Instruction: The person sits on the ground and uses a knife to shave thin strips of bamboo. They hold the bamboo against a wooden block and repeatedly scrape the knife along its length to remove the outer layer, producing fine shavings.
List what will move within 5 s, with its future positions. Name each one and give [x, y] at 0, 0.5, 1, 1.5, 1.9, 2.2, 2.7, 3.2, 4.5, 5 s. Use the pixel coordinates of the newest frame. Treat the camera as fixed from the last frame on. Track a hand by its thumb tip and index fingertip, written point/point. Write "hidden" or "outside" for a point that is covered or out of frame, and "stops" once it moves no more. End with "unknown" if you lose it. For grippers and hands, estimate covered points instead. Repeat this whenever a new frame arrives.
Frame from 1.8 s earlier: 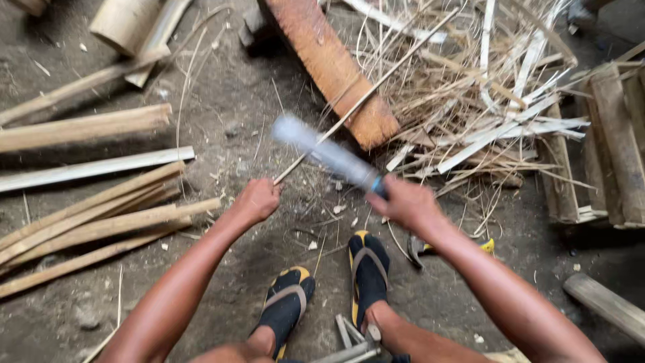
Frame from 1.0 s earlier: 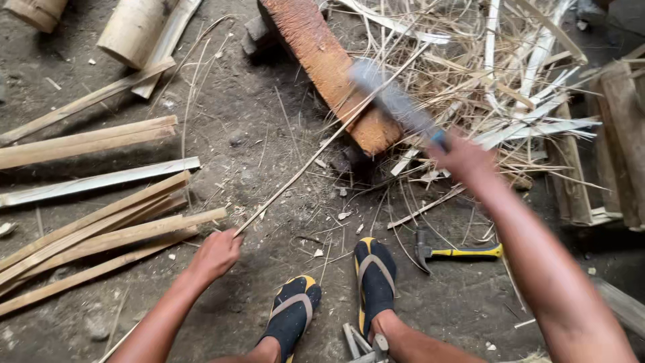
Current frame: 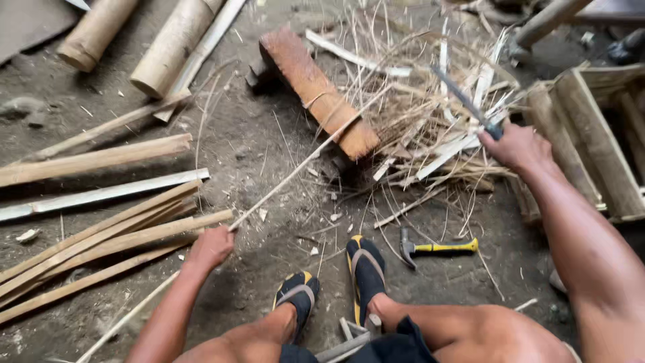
large knife with dark handle: [468, 104] [429, 168] [355, 216] [320, 219] [300, 183] [287, 191] [300, 183] [268, 156] [353, 154] [354, 148]
long thin bamboo strip: [252, 210] [263, 207] [243, 34] [218, 86] [200, 147] [191, 154] [194, 170] [177, 157] [256, 34] [260, 117]
left hand: [232, 232]/[229, 237] [256, 218]/[255, 224] outside/[267, 12] [207, 19]/[233, 71] [230, 117]/[252, 140] [213, 115]/[234, 148] [219, 132]/[232, 159] [199, 122]/[223, 152] outside [211, 153]/[290, 132]
right hand: [478, 138]/[505, 141] [444, 208]/[439, 225] [346, 266]/[352, 258] [327, 281]/[338, 261] [296, 254]/[311, 238] [291, 250]/[304, 234] [295, 249]/[308, 240] [289, 235]/[302, 222] [346, 194]/[351, 197] [356, 244]/[363, 239]

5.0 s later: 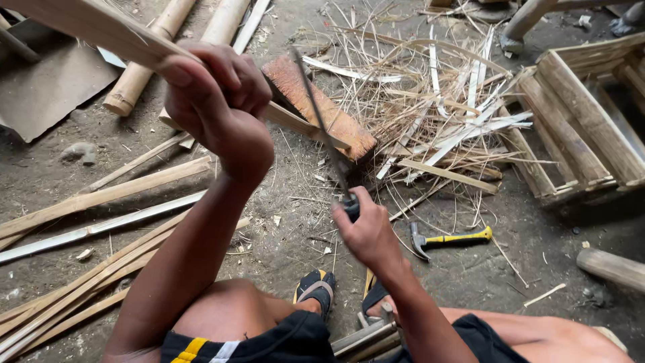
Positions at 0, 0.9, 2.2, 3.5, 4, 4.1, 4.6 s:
large knife with dark handle: [326, 136] [358, 187] [359, 191] [349, 166] [356, 176] [348, 173] [333, 129]
long thin bamboo strip: [207, 73] [198, 86] [240, 50] [238, 62] [225, 57] [216, 57] [258, 67]
left hand: [177, 82]/[234, 90] [164, 63]/[204, 96] [208, 21]/[246, 40] [220, 47]/[241, 88] [180, 29]/[218, 69] [173, 25]/[215, 67] [255, 54]/[278, 97]
right hand: [337, 214]/[347, 214] [357, 210]/[363, 215] [355, 215]/[363, 222] [351, 203]/[355, 206] [355, 202]/[362, 205] [355, 205]/[362, 207] [343, 209]/[353, 212]

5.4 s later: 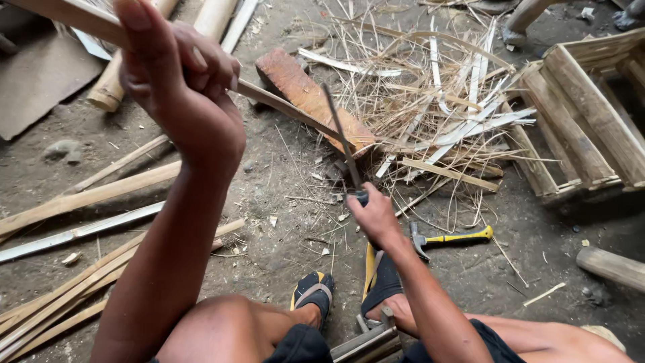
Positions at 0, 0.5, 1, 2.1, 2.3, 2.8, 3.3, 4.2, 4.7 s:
large knife with dark handle: [348, 156] [364, 166] [329, 177] [222, 213] [221, 204] [309, 133] [385, 151] [348, 141] [314, 173]
long thin bamboo strip: [192, 63] [171, 52] [111, 180] [139, 230] stops
long bamboo strip with pale inner face: [91, 197] [91, 197] [91, 197] [91, 197] outside [8, 224] [197, 100] [322, 85] [338, 112]
left hand: [135, 34]/[197, 82] [137, 26]/[168, 28] [212, 167]/[211, 163] [125, 207]/[114, 193] [131, 193]/[130, 189] [185, 184]/[183, 184] [219, 187]/[213, 162] [279, 164]/[276, 176] [312, 204]/[307, 216]
right hand: [353, 200]/[360, 205] [365, 197]/[374, 198] [332, 213]/[344, 211] [232, 238]/[247, 235] [234, 232]/[247, 230] [324, 168]/[331, 172] [375, 166]/[377, 175] [366, 184]/[376, 172] [354, 188]/[363, 189]

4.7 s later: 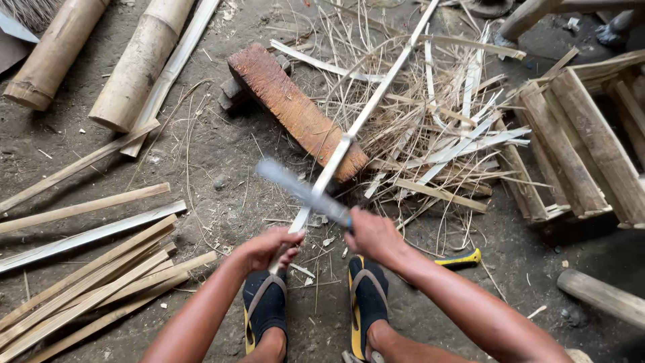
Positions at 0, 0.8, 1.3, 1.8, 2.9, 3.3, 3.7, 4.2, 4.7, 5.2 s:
large knife with dark handle: [310, 197] [310, 203] [328, 171] [354, 149] [290, 190] [362, 135] [369, 142] [355, 149] [333, 173] [374, 138]
long bamboo strip with pale inner face: [350, 136] [351, 145] [337, 148] [333, 143] [301, 160] [277, 178] [217, 217] [223, 221] [213, 235] [229, 220]
long bent bamboo peeling: hidden hidden hidden hidden hidden hidden [278, 174] [280, 170] [276, 179] [299, 164]
left hand: [307, 234]/[301, 246] [295, 243]/[288, 256] [281, 254]/[275, 257] [243, 258]/[235, 268] [217, 252]/[205, 245] [261, 205]/[252, 191] [220, 220]/[212, 220] [217, 245]/[210, 243] [213, 251]/[198, 259] [221, 239]/[209, 228]
right hand: [357, 218]/[366, 217] [352, 230]/[360, 219] [375, 218]/[373, 207] [373, 186]/[384, 183] [358, 214]/[349, 197] [383, 191]/[389, 179] [392, 195]/[396, 176] [378, 206]/[380, 193] [368, 215]/[370, 198] [390, 185]/[397, 177]

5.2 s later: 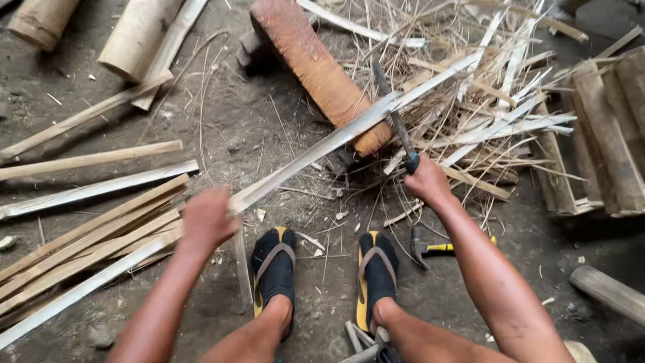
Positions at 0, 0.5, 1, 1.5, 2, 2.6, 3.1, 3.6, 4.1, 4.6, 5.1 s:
large knife with dark handle: [397, 123] [393, 129] [408, 120] [433, 117] [386, 151] [406, 174] [388, 177] [404, 159] [437, 155] [401, 149] [365, 153]
long bamboo strip with pale inner face: [242, 202] [217, 214] [200, 237] [209, 223] [219, 200] [219, 200] [219, 200] [222, 199] [281, 157] [340, 126] [358, 118]
long bent bamboo peeling: [322, 148] [331, 57] [290, 51] [272, 103] [260, 82] [383, 81] [383, 66] [383, 66] hidden hidden hidden
left hand: [232, 221]/[220, 208] [216, 227]/[205, 229] [186, 257]/[182, 247] [208, 237]/[193, 230] [223, 177]/[214, 177] [339, 180]/[342, 175] [320, 168]/[328, 164] [308, 146]/[332, 121] [294, 157]/[293, 133] [274, 202]/[270, 197] [281, 210]/[277, 210]
right hand: [411, 174]/[418, 166] [411, 187]/[416, 174] [413, 176]/[423, 158] [444, 171]/[453, 163] [394, 206]/[408, 194] [387, 226]/[393, 220] [382, 225]/[388, 228] [399, 204]/[410, 204] [415, 180]/[422, 187] [394, 196]/[404, 188] [382, 195]/[398, 196]

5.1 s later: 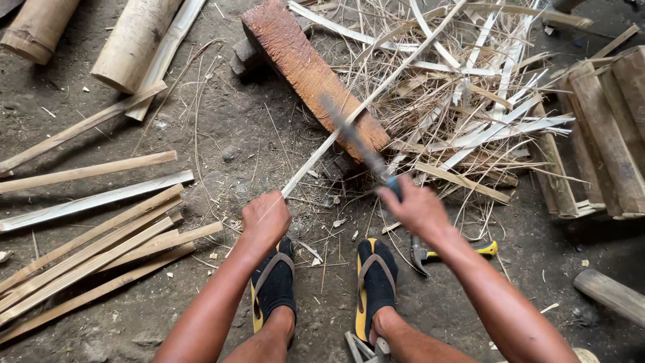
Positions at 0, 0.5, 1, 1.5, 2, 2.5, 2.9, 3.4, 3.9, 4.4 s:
large knife with dark handle: [363, 149] [305, 187] [372, 139] [386, 121] [428, 95] [326, 174] [339, 159] [327, 169] [325, 172] [313, 187]
long bamboo strip with pale inner face: [358, 113] [338, 126] [344, 131] [318, 139] [326, 130] [356, 115] [346, 124] [340, 128] [322, 137] [337, 133]
left hand: [278, 206]/[275, 206] [258, 211]/[251, 219] [227, 226]/[218, 224] [195, 232]/[190, 233] [201, 234]/[197, 237] [275, 194]/[267, 201] [243, 220]/[234, 230] [246, 217]/[240, 226] [216, 233]/[213, 236] [233, 220]/[229, 223]
right hand: [380, 192]/[397, 193] [351, 210]/[369, 199] [386, 172]/[404, 168] [389, 157]/[405, 153] [434, 142]/[452, 142] [353, 210]/[369, 199] [365, 200]/[378, 189] [354, 210]/[371, 198] [371, 197]/[388, 185] [354, 219]/[371, 207]

